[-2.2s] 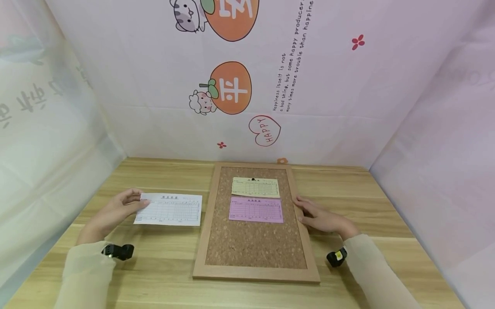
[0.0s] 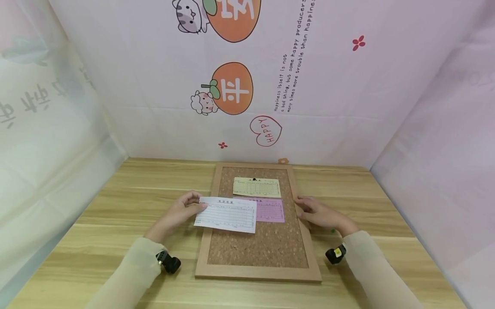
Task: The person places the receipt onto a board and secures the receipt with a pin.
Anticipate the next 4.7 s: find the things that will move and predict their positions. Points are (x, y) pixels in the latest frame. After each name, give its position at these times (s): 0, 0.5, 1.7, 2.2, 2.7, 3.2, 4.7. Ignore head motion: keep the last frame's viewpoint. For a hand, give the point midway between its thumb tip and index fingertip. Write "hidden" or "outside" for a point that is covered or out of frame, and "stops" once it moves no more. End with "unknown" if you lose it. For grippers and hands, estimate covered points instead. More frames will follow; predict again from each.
white paper receipt: (227, 215) (235, 217) (245, 218) (247, 221) (251, 224) (254, 229) (257, 237)
left hand: (211, 204) (220, 206) (229, 207) (229, 205) (231, 216) (234, 222) (237, 229)
right hand: (301, 206) (297, 208) (278, 221) (277, 222) (280, 224) (283, 229) (286, 235)

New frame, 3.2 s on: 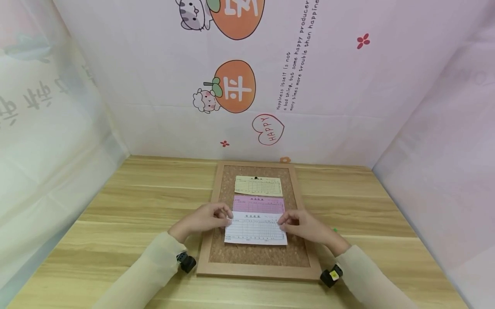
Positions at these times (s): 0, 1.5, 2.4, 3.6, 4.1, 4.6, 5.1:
left hand: (236, 221) (239, 228) (237, 228) (236, 234) stops
right hand: (285, 228) (288, 235) (288, 235) (287, 235) (288, 233) (291, 228) (302, 220)

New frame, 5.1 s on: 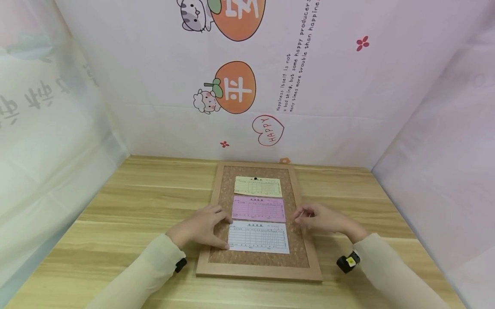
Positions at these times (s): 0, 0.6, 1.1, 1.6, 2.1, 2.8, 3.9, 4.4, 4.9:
green push pin: hidden hidden hidden (335, 231) (335, 231) (336, 232) (329, 229) (321, 226) (313, 223)
right hand: (301, 220) (320, 218) (334, 223) (339, 228) (341, 231) (341, 231) (335, 228) (327, 226) (317, 222)

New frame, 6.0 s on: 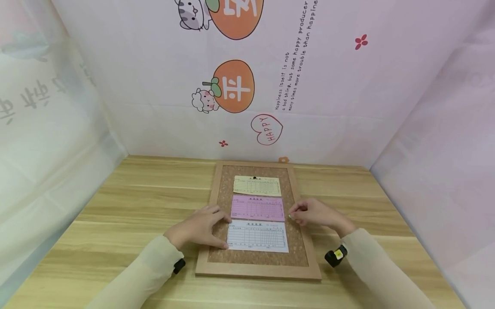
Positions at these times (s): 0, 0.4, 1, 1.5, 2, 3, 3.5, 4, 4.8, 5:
green push pin: (290, 216) (283, 214) (273, 216) (265, 220) (259, 222) (255, 222) stops
right hand: (296, 215) (289, 215) (280, 215) (271, 219) (265, 221) (259, 220) stops

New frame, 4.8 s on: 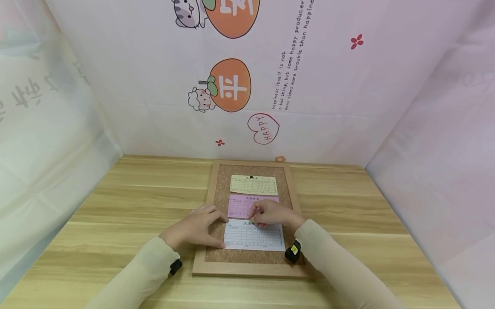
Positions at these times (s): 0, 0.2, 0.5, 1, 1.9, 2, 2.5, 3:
right hand: (256, 220) (257, 220) (257, 220) (257, 220) (256, 220) (256, 220) (258, 220) (269, 216)

